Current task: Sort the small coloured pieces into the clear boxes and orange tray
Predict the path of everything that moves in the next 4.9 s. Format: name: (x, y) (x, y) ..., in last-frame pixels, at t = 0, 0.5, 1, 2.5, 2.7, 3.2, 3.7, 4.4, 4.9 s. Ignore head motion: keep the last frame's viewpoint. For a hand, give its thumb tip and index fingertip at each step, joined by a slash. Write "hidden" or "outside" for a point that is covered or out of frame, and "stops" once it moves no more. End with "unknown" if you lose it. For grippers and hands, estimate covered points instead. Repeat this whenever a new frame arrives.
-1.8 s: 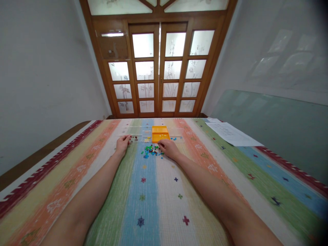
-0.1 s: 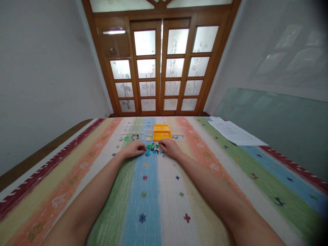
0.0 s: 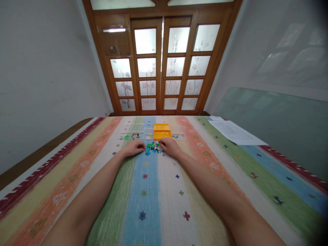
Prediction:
small green piece: (144, 147) (134, 135) (128, 134) (127, 133) (127, 136) hidden hidden hidden hidden
small blue piece: hidden hidden hidden hidden hidden hidden (161, 150) (175, 132) (181, 132)
left hand: (145, 151)/(146, 151) (136, 135)/(135, 136) (129, 134)/(129, 133) (128, 134)/(128, 133) (125, 134)/(124, 130) (134, 137)/(137, 136) (146, 147)/(149, 146) stops
right hand: (161, 144)/(159, 144) (160, 144)/(158, 144) (160, 144)/(158, 144) (160, 144)/(158, 144) (160, 144)/(158, 144) (161, 143)/(159, 144) (165, 155)/(164, 155) (176, 134)/(175, 134) (182, 133)/(180, 133)

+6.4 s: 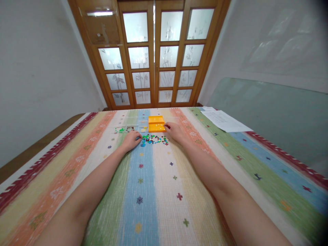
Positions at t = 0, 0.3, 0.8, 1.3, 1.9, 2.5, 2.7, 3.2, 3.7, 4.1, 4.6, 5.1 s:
small blue piece: hidden hidden (158, 138) (162, 131) (175, 124) hidden hidden hidden hidden hidden hidden hidden
left hand: (141, 139)/(142, 140) (142, 139)/(141, 140) (142, 138)/(141, 140) (142, 138)/(141, 140) (142, 139)/(142, 140) (141, 139)/(142, 140) (142, 139)/(142, 140) (142, 139)/(142, 140) (142, 139)/(146, 137) (145, 141)/(149, 138) (143, 139)/(147, 138) (140, 134)/(142, 133)
right hand: (166, 128)/(164, 128) (163, 137)/(162, 138) (162, 140)/(160, 140) (164, 135)/(163, 135) (176, 126)/(175, 126) (167, 129)/(166, 129) (163, 135)/(162, 136) (162, 136)/(161, 137) (161, 137)/(160, 138) stops

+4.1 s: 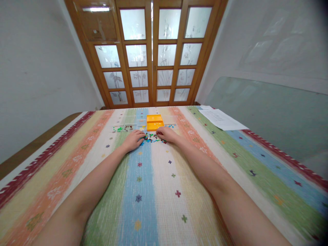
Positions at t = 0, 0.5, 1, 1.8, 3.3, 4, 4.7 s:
small green piece: hidden (143, 136) (138, 133) (123, 125) hidden hidden hidden
small blue piece: hidden hidden hidden hidden (148, 134) (155, 126) hidden
left hand: (144, 140)/(148, 137) (142, 138)/(145, 136) (138, 133)/(141, 132) (124, 127)/(124, 125) (134, 133)/(136, 133) (135, 134)/(137, 134) (138, 138)/(140, 136)
right hand: (158, 135)/(157, 136) (158, 135)/(157, 136) (158, 135)/(157, 136) (158, 135)/(157, 136) (150, 139)/(145, 138) (158, 128)/(154, 127) (161, 127)/(158, 125)

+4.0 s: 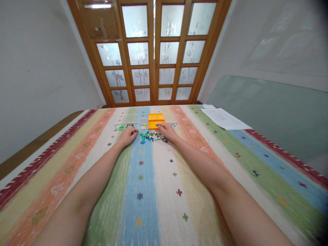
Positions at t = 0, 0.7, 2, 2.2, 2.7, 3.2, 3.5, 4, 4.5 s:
small green piece: hidden (141, 135) (137, 133) (134, 130) (120, 125) hidden hidden hidden hidden
small blue piece: hidden hidden hidden hidden hidden hidden hidden (144, 142) (165, 121)
left hand: (137, 133)/(139, 133) (140, 136)/(142, 135) (137, 134)/(137, 135) (134, 131)/(135, 132) (120, 125)/(120, 125) (121, 126)/(121, 124) (127, 128)/(128, 127) (137, 134)/(139, 134) (137, 136)/(138, 136)
right hand: (159, 127)/(156, 126) (163, 126)/(160, 124) (162, 127)/(159, 126) (162, 127)/(159, 126) (162, 127)/(158, 127) (149, 136)/(147, 136) (144, 147)/(142, 144) (145, 145)/(144, 145) (166, 123)/(164, 125)

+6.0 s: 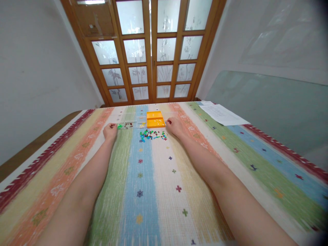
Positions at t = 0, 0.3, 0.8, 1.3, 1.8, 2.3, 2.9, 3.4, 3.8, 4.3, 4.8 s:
small green piece: hidden hidden hidden (144, 134) (134, 126) (126, 123) hidden hidden hidden hidden hidden
left hand: (117, 126)/(116, 126) (125, 127)/(126, 127) (143, 134)/(143, 135) (143, 135)/(143, 137) (133, 127)/(134, 128) (126, 123)/(126, 124) (145, 132)/(147, 133) (147, 134)/(147, 135) (148, 133)/(149, 133) (147, 132)/(147, 134) (146, 132)/(146, 133)
right hand: (168, 122)/(167, 124) (165, 124)/(164, 125) (164, 124)/(163, 126) (164, 124)/(163, 126) (163, 125)/(163, 127) (163, 125)/(162, 127) (162, 125)/(162, 127) (161, 126)/(161, 127) (154, 131)/(154, 132) (154, 134)/(152, 135) (155, 131)/(155, 132)

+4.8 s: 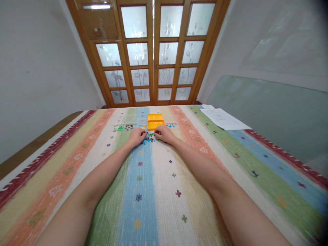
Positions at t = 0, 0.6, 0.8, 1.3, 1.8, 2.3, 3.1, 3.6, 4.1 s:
small green piece: hidden hidden hidden hidden hidden (141, 133) (117, 124) hidden hidden
left hand: (147, 134)/(146, 135) (146, 134)/(146, 136) (146, 134)/(146, 136) (140, 132)/(141, 132) (139, 134)/(141, 134) (140, 134)/(142, 134) (117, 125)/(117, 124) (131, 127)/(132, 127) (137, 131)/(139, 131)
right hand: (156, 134)/(155, 135) (162, 126)/(161, 125) (158, 130)/(156, 130) (159, 134)/(156, 134) (156, 134)/(155, 134) (156, 134)/(154, 135) (154, 136)/(153, 136) (153, 137)/(150, 138) (151, 139)/(153, 139)

